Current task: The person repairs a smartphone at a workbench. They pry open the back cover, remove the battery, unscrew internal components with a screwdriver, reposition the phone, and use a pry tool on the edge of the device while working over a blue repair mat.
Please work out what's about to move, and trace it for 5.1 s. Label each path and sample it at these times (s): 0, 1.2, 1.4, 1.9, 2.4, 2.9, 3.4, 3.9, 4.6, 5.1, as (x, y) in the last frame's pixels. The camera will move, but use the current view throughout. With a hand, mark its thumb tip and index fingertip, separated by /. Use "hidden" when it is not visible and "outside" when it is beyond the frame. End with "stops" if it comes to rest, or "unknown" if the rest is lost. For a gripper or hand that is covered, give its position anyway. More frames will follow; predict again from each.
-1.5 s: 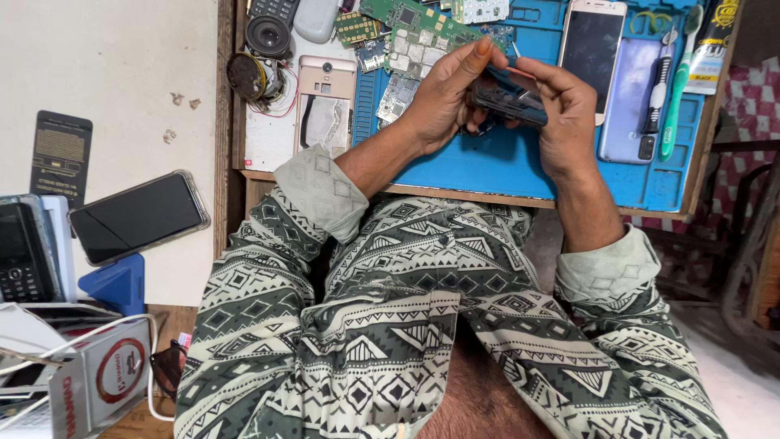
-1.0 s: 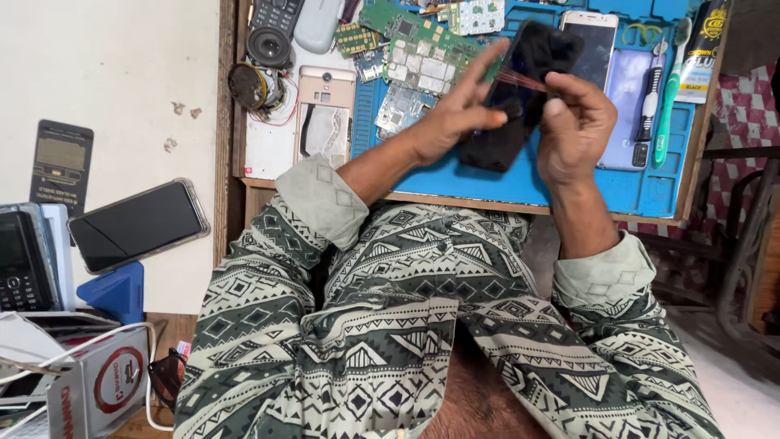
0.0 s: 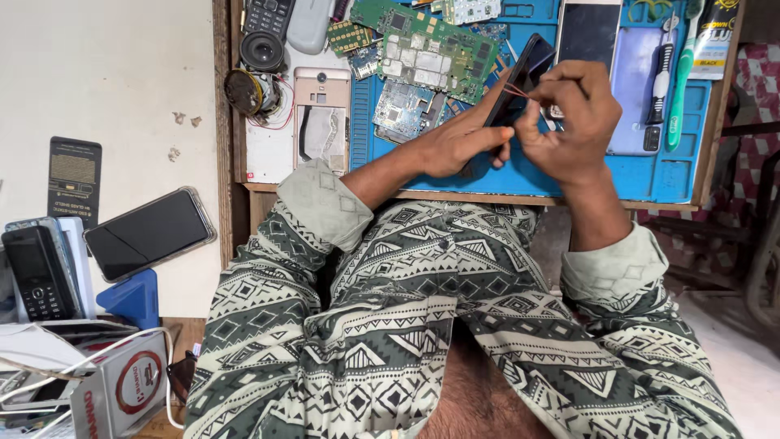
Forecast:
black smartphone: (517, 90) (488, 68) (499, 70) (483, 72) (472, 81) (467, 89) (502, 91) (458, 67) (457, 65) (465, 68)
black phone back cover: hidden (488, 68) (499, 70) (483, 72) (472, 81) (467, 89) hidden hidden hidden hidden
red rubber band: (517, 91) (642, 51) stops
left hand: (507, 133)/(514, 67) (487, 63)/(485, 29) (494, 73)/(495, 35) (486, 62)/(490, 55) (474, 49)/(480, 46) (469, 46)/(467, 46) (493, 111)/(517, 61) (473, 59)/(460, 16) (479, 64)/(456, 12) (491, 83)/(454, 13)
right hand: (536, 96)/(539, 94) (621, 47)/(671, 11) (508, 74)/(543, 25) (487, 83)/(524, 30) (475, 88)/(507, 33) (472, 94)/(498, 40) (521, 80)/(529, 30) (487, 122)/(480, 75) (486, 120)/(480, 80) (489, 119)/(488, 94)

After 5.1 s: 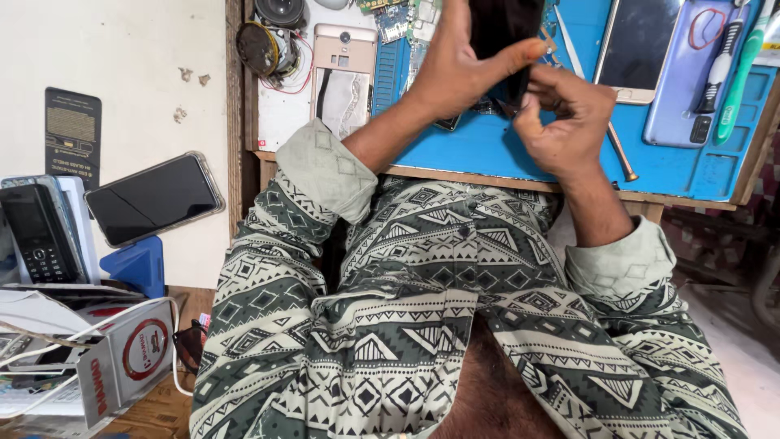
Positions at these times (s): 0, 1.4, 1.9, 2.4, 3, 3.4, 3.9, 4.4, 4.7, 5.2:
black smartphone: (506, 37) hidden (541, 99) (572, 0) outside (556, 16) (540, 51) (468, 15) (456, 15) (454, 41)
mint green smartphone: hidden hidden hidden hidden hidden hidden (583, 281) outside (600, 9) (600, 9)
right hand: (526, 96)/(528, 68) (520, 210)/(534, 201) (575, 161)/(578, 149) (547, 218)/(560, 201) (554, 210)/(562, 200) (555, 205)/(563, 197) (648, 332)/(644, 320) (705, 34)/(683, 19) (601, 97)/(568, 75) (740, 392)/(678, 323)

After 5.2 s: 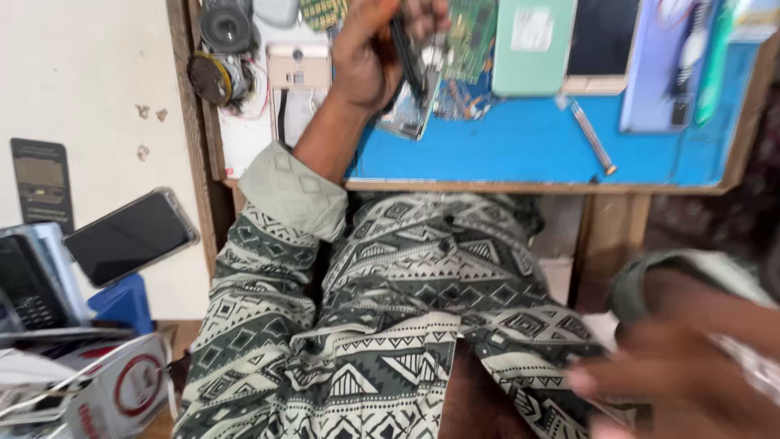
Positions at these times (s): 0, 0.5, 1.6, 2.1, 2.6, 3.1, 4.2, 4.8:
black smartphone: (406, 51) hidden outside (438, 4) (480, 9) (485, 12) (486, 38) (486, 41)
right hand: (703, 426)/(627, 362) (477, 314)/(449, 306) (474, 87)/(468, 22) (480, 79)/(474, 16) (507, 41)/outside (511, 34)/outside (519, 23)/outside (517, 41)/outside

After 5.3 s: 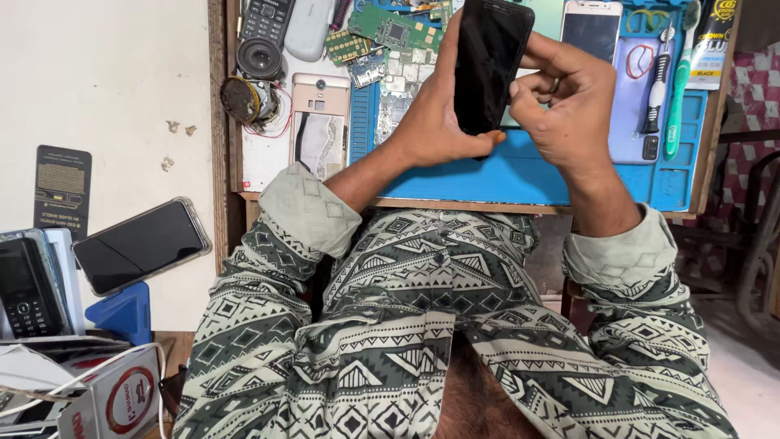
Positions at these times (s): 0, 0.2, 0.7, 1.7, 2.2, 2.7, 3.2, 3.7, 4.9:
black smartphone: (490, 67) (495, 68) (498, 68) (499, 79) (499, 80) (515, 99) (519, 106) (519, 107) (523, 115)
left hand: (498, 138)/(459, 8) (500, 139)/(459, 12) (503, 141)/(463, 13) (501, 149)/(476, 17) (499, 150)/(471, 20) (498, 163)/(501, 33) (492, 168)/(513, 41) (490, 172)/(514, 46) (493, 171)/(520, 54)
right hand: (512, 84)/(517, 30) (516, 82)/(520, 33) (531, 73)/(529, 38) (538, 64)/(535, 20) (544, 54)/(536, 29) (568, 72)/(557, 59) (575, 84)/(566, 74) (576, 84)/(563, 73) (575, 97)/(550, 66)

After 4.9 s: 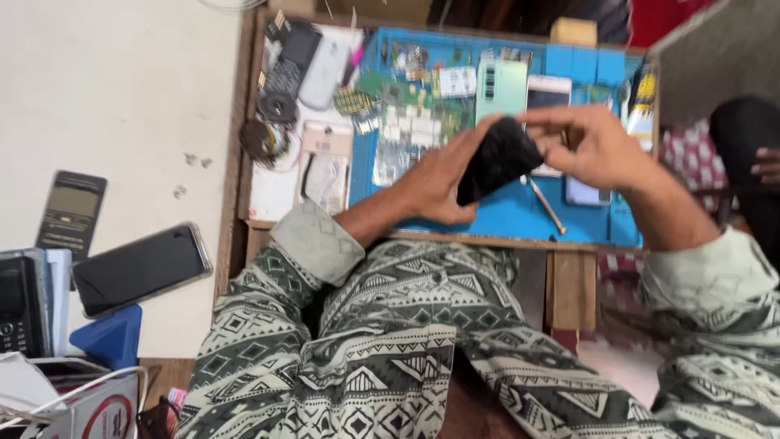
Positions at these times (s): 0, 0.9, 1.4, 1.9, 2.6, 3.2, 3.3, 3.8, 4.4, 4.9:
black smartphone: (498, 161) (495, 144) (444, 175) (419, 170) (435, 138) (436, 141) (435, 143) (437, 143) (442, 144) (444, 141)
black phone back cover: hidden hidden (465, 182) (451, 173) (491, 148) (495, 150) (496, 151) (500, 153) stops
left hand: (475, 207)/(495, 112) (475, 198)/(473, 103) (451, 172)/(454, 167) (420, 152)/(429, 155) (423, 149)/(450, 136) (423, 154)/(430, 159) (420, 156)/(428, 162) (416, 158)/(422, 161) (422, 161)/(430, 160) (422, 162)/(432, 158)
right hand: (540, 148)/(519, 124) (531, 105)/(518, 95) (542, 195)/(535, 199) (501, 270)/(485, 252) (561, 198)/(560, 203) (543, 129)/(559, 112) (542, 134)/(558, 116) (541, 140)/(556, 119) (541, 135)/(555, 131) (529, 136)/(538, 131)

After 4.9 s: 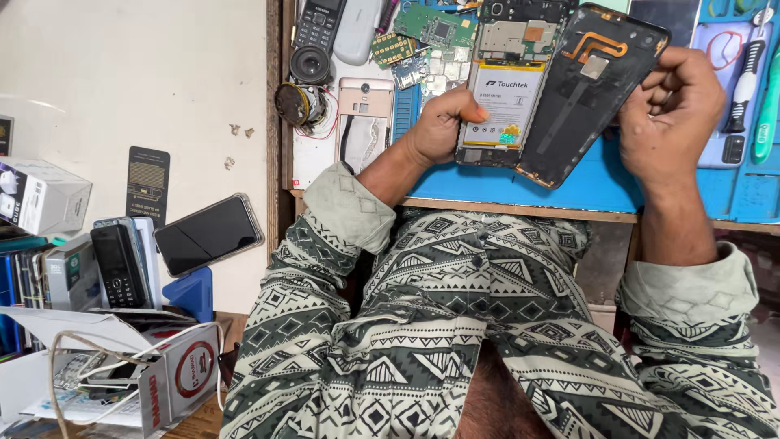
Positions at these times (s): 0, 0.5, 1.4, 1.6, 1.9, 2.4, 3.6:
black phone back cover: (585, 93) (588, 91) (576, 92) (573, 97) (571, 101) stops
left hand: (479, 114)/(492, 107) (478, 110)/(493, 106) (486, 107)/(515, 83) (492, 112)/(519, 93) (494, 116)/(517, 101) (497, 113)/(532, 84) (502, 110)/(529, 80)
right hand: (625, 73)/(641, 65) (628, 67)/(632, 64) (635, 76)/(639, 76) (622, 82)/(620, 64) (613, 83)/(614, 70) (612, 93)/(614, 79) (611, 89)/(613, 77)

